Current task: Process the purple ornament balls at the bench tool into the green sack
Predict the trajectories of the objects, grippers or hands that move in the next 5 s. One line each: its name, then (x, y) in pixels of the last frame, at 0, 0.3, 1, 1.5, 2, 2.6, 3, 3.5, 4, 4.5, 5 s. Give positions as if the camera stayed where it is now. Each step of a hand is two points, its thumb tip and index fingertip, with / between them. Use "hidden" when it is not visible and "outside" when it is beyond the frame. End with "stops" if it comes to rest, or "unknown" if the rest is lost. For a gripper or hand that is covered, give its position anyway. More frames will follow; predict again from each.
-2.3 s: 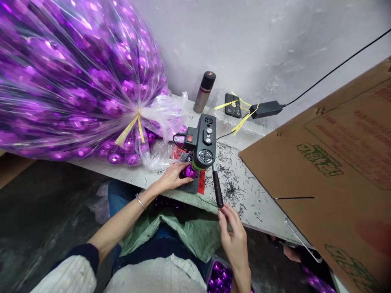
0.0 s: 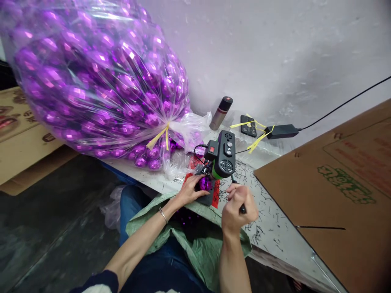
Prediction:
black drill press lever: (239, 199) (234, 203) (231, 204) (231, 204) (238, 202) (237, 203) (226, 208) (224, 208) (234, 204) (229, 205) (229, 205)
purple ornament ball: (205, 184) (195, 212) hidden hidden hidden hidden hidden hidden hidden hidden hidden
purple ornament ball: hidden hidden hidden (187, 161) (201, 182) (206, 185) (205, 186) (206, 185) (205, 184) (200, 217) hidden
left hand: (209, 195)/(205, 177) (196, 227)/(195, 202) (178, 151)/(184, 147) (187, 154)/(189, 158) (205, 188)/(200, 174) (207, 191)/(206, 176) (207, 192)/(205, 176) (208, 193)/(205, 177) (207, 193)/(205, 175) (186, 193)/(197, 182) (195, 152)/(194, 147)
right hand: (236, 191)/(225, 201) (232, 192)/(224, 203) (231, 194)/(221, 204) (229, 194)/(222, 203) (236, 188)/(227, 198) (234, 192)/(225, 200) (225, 201)/(216, 205) (223, 205)/(215, 207) (233, 195)/(223, 201) (226, 197)/(218, 207) (227, 197)/(218, 204)

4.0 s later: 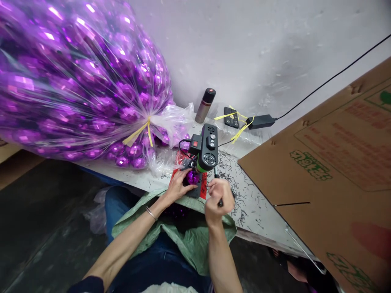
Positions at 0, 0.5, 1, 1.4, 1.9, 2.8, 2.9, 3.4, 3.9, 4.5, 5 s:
black drill press lever: (219, 194) (214, 196) (214, 196) (219, 193) (220, 190) (220, 192) (220, 193) (218, 194) (211, 197) (219, 193) (214, 196)
purple ornament ball: (193, 177) (189, 210) hidden hidden hidden hidden hidden hidden hidden hidden hidden
purple ornament ball: hidden hidden hidden (170, 168) (175, 177) (192, 179) (193, 179) (194, 178) (194, 178) (193, 180) (183, 221)
left hand: (195, 186)/(192, 169) (174, 188)/(184, 176) (181, 146)/(180, 142) (166, 164)/(169, 161) (177, 176)/(172, 168) (192, 184)/(190, 171) (193, 184)/(192, 171) (195, 183)/(191, 170) (196, 184)/(191, 171) (197, 186)/(192, 171) (161, 155)/(159, 154)
right hand: (218, 186)/(208, 193) (211, 189)/(204, 198) (211, 188)/(204, 196) (216, 183)/(207, 193) (217, 181)/(210, 189) (217, 183)/(207, 190) (216, 183)/(208, 191) (213, 187)/(206, 193) (211, 194)/(202, 197) (218, 186)/(208, 194) (211, 189)/(204, 197)

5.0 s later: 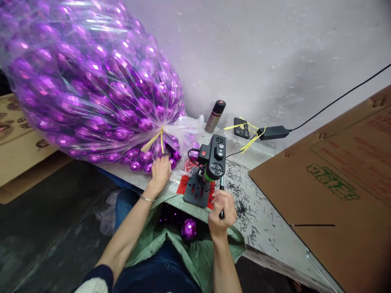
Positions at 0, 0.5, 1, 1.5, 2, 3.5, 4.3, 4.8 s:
black drill press lever: (222, 205) (225, 203) (231, 199) (227, 202) (219, 206) (225, 202) stops
purple ornament ball: (176, 164) (180, 166) (199, 184) (203, 185) (204, 184) (182, 224) hidden hidden
purple ornament ball: (178, 155) (178, 155) (178, 155) (178, 155) (178, 155) hidden (193, 178) (204, 183)
left hand: (171, 160)/(169, 160) (179, 166)/(175, 157) (199, 190)/(196, 177) (202, 192)/(200, 178) (204, 193)/(200, 178) (175, 156)/(172, 150) (191, 181)/(187, 171) (201, 191)/(199, 178)
right hand: (219, 197)/(211, 206) (223, 195)/(213, 203) (227, 189)/(219, 199) (224, 194)/(215, 201) (217, 203)/(209, 205) (222, 193)/(213, 202) stops

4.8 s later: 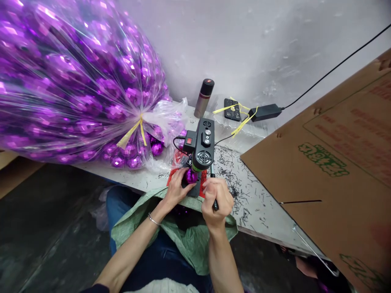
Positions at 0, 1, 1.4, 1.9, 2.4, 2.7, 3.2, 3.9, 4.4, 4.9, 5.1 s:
black drill press lever: (214, 195) (207, 198) (219, 192) (212, 195) (218, 192) (219, 190) (215, 195) (207, 198) (202, 198) (214, 195) (210, 197)
purple ornament ball: (191, 176) (190, 176) (187, 178) (174, 229) hidden hidden hidden hidden hidden hidden hidden
purple ornament ball: (156, 148) (156, 148) (156, 148) (166, 158) (176, 168) (186, 172) (192, 177) (191, 177) (191, 177) (188, 195) (183, 217)
left hand: (193, 181)/(189, 169) (194, 183)/(189, 169) (193, 184)/(187, 170) (162, 152)/(157, 144) (178, 169)/(174, 162) (188, 179)/(183, 166) (190, 182)/(188, 171) (192, 183)/(188, 172) (192, 182)/(189, 171) (190, 205)/(189, 188) (176, 176)/(175, 162)
right hand: (210, 186)/(203, 196) (204, 197)/(197, 199) (213, 182)/(205, 193) (208, 186)/(201, 197) (213, 181)/(205, 193) (214, 179)/(206, 192) (210, 186)/(202, 195) (205, 195)/(198, 198) (202, 195)/(195, 198) (211, 184)/(202, 194) (207, 188)/(199, 197)

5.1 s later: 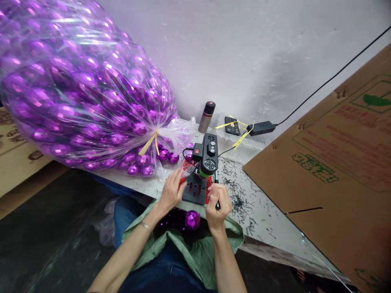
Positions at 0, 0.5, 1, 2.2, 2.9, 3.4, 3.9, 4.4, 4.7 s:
purple ornament ball: (173, 157) (177, 154) (177, 165) (197, 184) (198, 183) (198, 182) (199, 184) (186, 237) hidden
purple ornament ball: (164, 154) (164, 154) (164, 154) (164, 154) (164, 154) (164, 154) (164, 154) (166, 156) (172, 160)
left hand: (184, 184)/(184, 170) (181, 156)/(177, 155) (182, 165)/(177, 161) (200, 189)/(196, 177) (200, 190)/(197, 177) (201, 189)/(197, 178) (201, 190)/(197, 178) (170, 161)/(169, 153) (174, 163)/(173, 154)

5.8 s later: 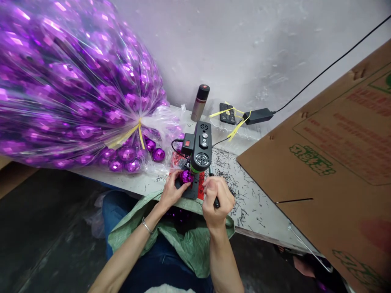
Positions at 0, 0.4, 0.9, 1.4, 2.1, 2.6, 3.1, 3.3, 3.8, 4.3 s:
black drill press lever: (215, 194) (214, 195) (206, 199) (206, 199) (213, 195) (209, 197) (215, 194) (217, 191) (214, 193) (208, 199)
purple ornament ball: (186, 177) (190, 179) (189, 179) (189, 179) (188, 206) hidden hidden hidden hidden hidden
purple ornament ball: (158, 155) (158, 155) (158, 155) (158, 155) (158, 155) (160, 155) (170, 174) (178, 175) (187, 179) (189, 179)
left hand: (188, 182)/(182, 172) (191, 185)/(186, 172) (192, 185)/(185, 173) (191, 185)/(186, 173) (189, 217)/(187, 198) (164, 158)/(162, 150) (168, 171)/(168, 169) (181, 177)/(174, 170) (190, 184)/(185, 172) (191, 185)/(187, 173)
right hand: (210, 183)/(203, 193) (210, 186)/(202, 195) (203, 196)/(196, 199) (204, 196)/(197, 200) (210, 184)/(201, 195) (206, 188)/(199, 200) (210, 183)/(202, 193) (210, 180)/(204, 190) (209, 183)/(201, 192) (205, 192)/(197, 198)

